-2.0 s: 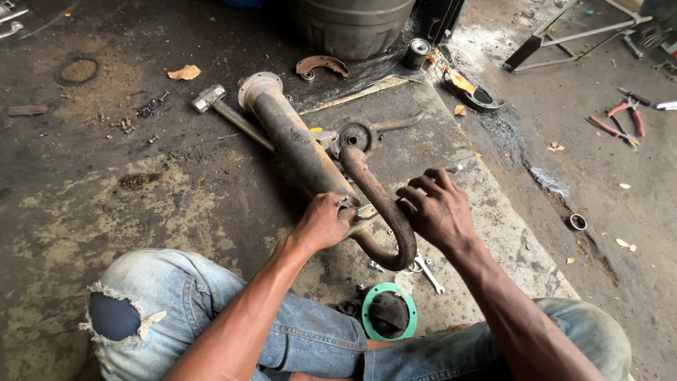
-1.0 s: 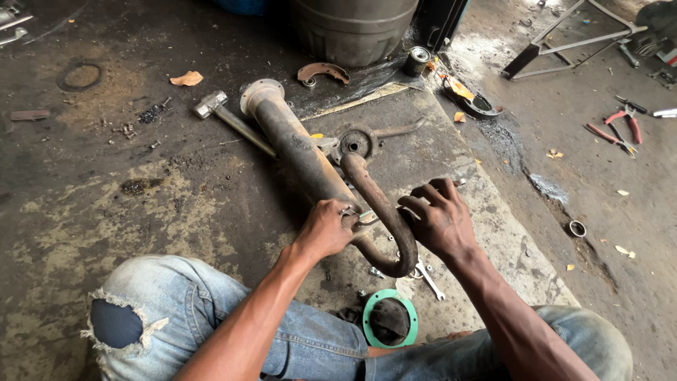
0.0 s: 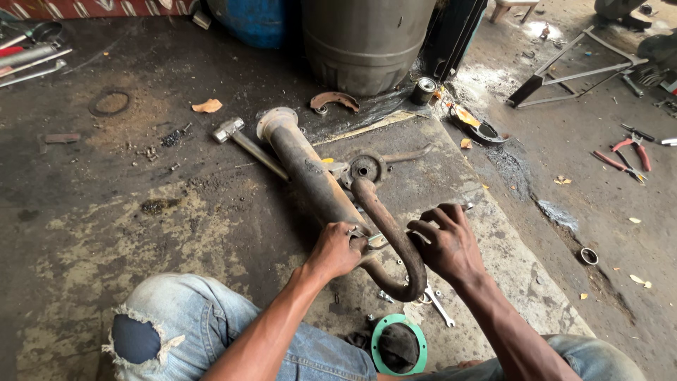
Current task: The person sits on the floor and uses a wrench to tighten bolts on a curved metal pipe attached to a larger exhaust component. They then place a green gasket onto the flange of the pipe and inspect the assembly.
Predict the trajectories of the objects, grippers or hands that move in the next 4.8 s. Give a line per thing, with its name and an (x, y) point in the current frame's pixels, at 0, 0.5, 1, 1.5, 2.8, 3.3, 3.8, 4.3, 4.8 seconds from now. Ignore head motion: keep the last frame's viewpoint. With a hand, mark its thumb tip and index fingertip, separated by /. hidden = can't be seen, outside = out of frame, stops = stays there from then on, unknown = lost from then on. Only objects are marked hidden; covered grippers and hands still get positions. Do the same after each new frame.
long silver wrench: (411, 230) (413, 246) (411, 231) (415, 247) (417, 240) (411, 232) (420, 241) (412, 228) (414, 249)
left hand: (361, 240)/(369, 238) (362, 240)/(366, 238) (364, 245)/(367, 243) (361, 241)/(367, 238) (374, 239)/(368, 240) (362, 231)/(352, 241) (361, 226)/(352, 237) (360, 230)/(351, 239) (354, 230)/(343, 236)
right hand: (411, 239)/(409, 225) (409, 254)/(406, 249) (413, 241)/(409, 224) (409, 253)/(407, 245) (420, 248)/(417, 239) (412, 238)/(411, 225) (420, 248)/(418, 240) (408, 233)/(407, 220) (414, 253)/(410, 246)

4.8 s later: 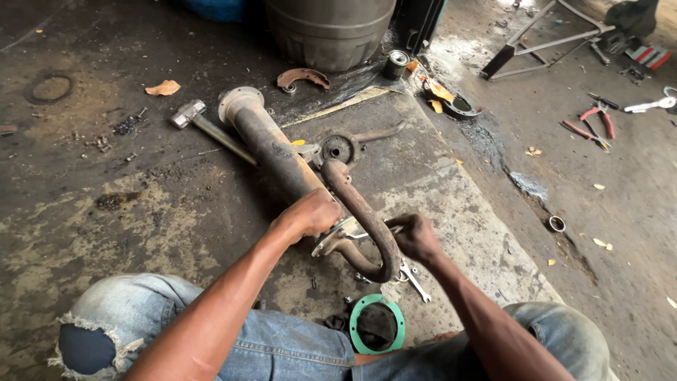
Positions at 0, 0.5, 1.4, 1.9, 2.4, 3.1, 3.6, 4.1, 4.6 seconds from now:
long silver wrench: (389, 228) (389, 216) (391, 230) (384, 209) (386, 224) (385, 209) (387, 217) (388, 212) (385, 212)
left hand: (326, 214)/(315, 221) (329, 217)/(325, 222) (331, 214)/(322, 224) (336, 211)/(324, 222) (330, 220)/(322, 227) (332, 215)/(324, 222) (335, 215)/(323, 225) (340, 208)/(332, 221) (335, 220)/(324, 226)
right hand: (389, 232)/(384, 225) (387, 222)/(390, 212) (391, 231)/(388, 226) (388, 216)/(385, 201) (388, 226)/(379, 218) (389, 216)/(385, 202) (396, 216)/(389, 212) (392, 217)/(392, 207) (386, 215)/(390, 204)

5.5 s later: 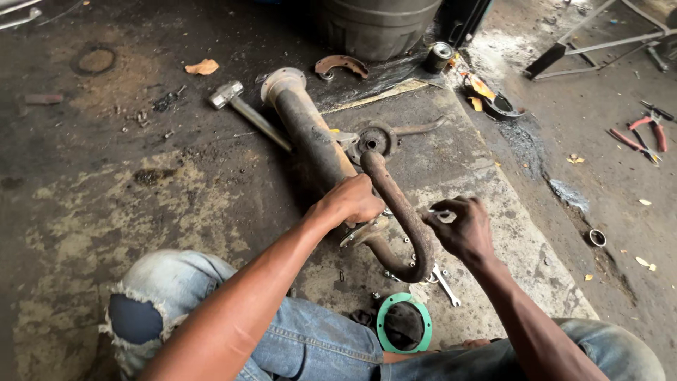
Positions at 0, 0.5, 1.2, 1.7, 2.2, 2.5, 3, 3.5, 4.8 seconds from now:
right hand: (423, 218)/(431, 211) (423, 221)/(432, 210) (416, 220)/(433, 210) (415, 229)/(416, 224) (420, 220)/(433, 200) (420, 216)/(436, 206) (404, 227)/(411, 222) (418, 221)/(429, 207) (414, 226)/(414, 221)

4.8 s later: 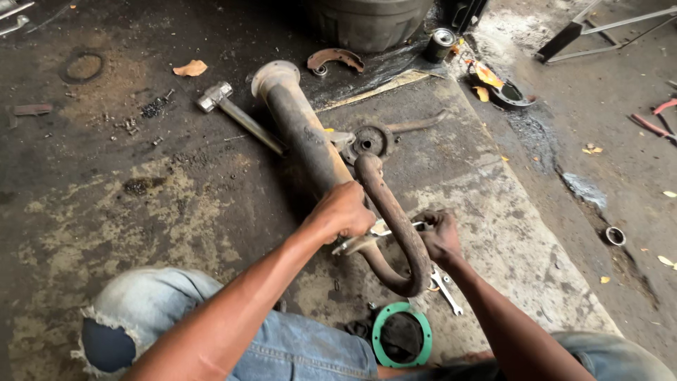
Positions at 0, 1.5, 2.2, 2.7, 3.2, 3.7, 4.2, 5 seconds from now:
long silver wrench: (411, 225) (417, 214) (409, 224) (408, 221) (414, 219) (419, 228) (416, 218) (415, 210)
left hand: (354, 220)/(348, 221) (348, 220)/(342, 219) (342, 230)/(342, 226) (353, 211)/(344, 214) (353, 219)/(357, 226) (355, 217)/(350, 222) (353, 216)/(354, 219) (354, 222)/(356, 220)
right hand: (413, 230)/(414, 225) (412, 221)/(430, 208) (411, 229)/(427, 217) (414, 226)/(427, 215) (410, 226)/(433, 210) (415, 232)/(440, 226) (406, 222)/(437, 213) (402, 219)/(451, 214)

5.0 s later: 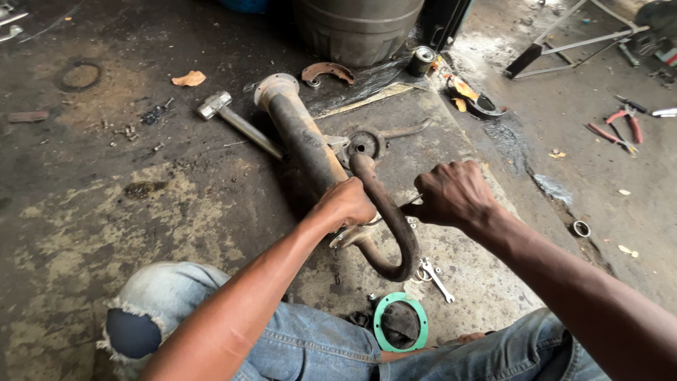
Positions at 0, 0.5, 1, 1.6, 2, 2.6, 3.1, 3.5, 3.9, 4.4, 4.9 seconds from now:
long silver wrench: (410, 202) (412, 204) (416, 205) (404, 210) (403, 218) (403, 212) (398, 202) (391, 207) stops
left hand: (353, 218)/(355, 215) (355, 221)/(352, 223) (351, 219)/(350, 217) (349, 218)/(347, 210) (342, 212)/(339, 209) (341, 211)/(342, 210) (338, 217)/(337, 220) (331, 216)/(336, 219) (331, 204)/(334, 211) (340, 220)/(334, 221) (342, 230)/(332, 223)
right hand: (399, 212)/(444, 204) (440, 195)/(443, 199) (441, 200)/(447, 201) (431, 204)/(438, 203) (405, 224)/(420, 226) (400, 215)/(423, 207) (392, 208)/(425, 205) (392, 207)/(423, 205) (390, 205)/(425, 204) (393, 205)/(407, 214) (389, 203)/(403, 210)

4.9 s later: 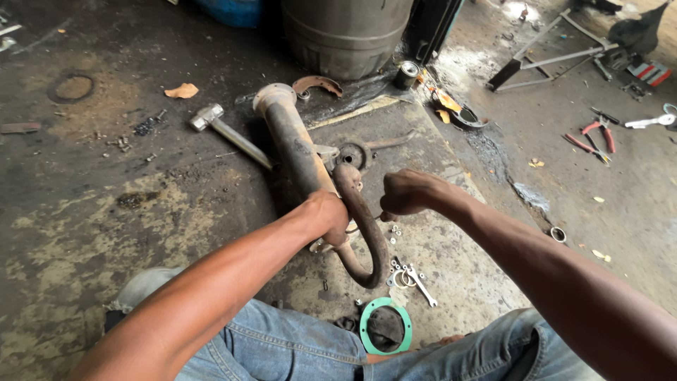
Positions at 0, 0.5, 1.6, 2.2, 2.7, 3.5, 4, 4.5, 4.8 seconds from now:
long silver wrench: (378, 218) (377, 219) (387, 219) (387, 222) (387, 224) (385, 233) (383, 237) (377, 232) (377, 227)
right hand: (380, 213)/(393, 220) (381, 220)/(397, 221) (401, 218)/(419, 214) (405, 222)/(419, 222) (405, 224)/(409, 227) (387, 240)/(411, 235) (388, 241)/(415, 238) (380, 231)/(406, 229) (385, 221)/(382, 220)

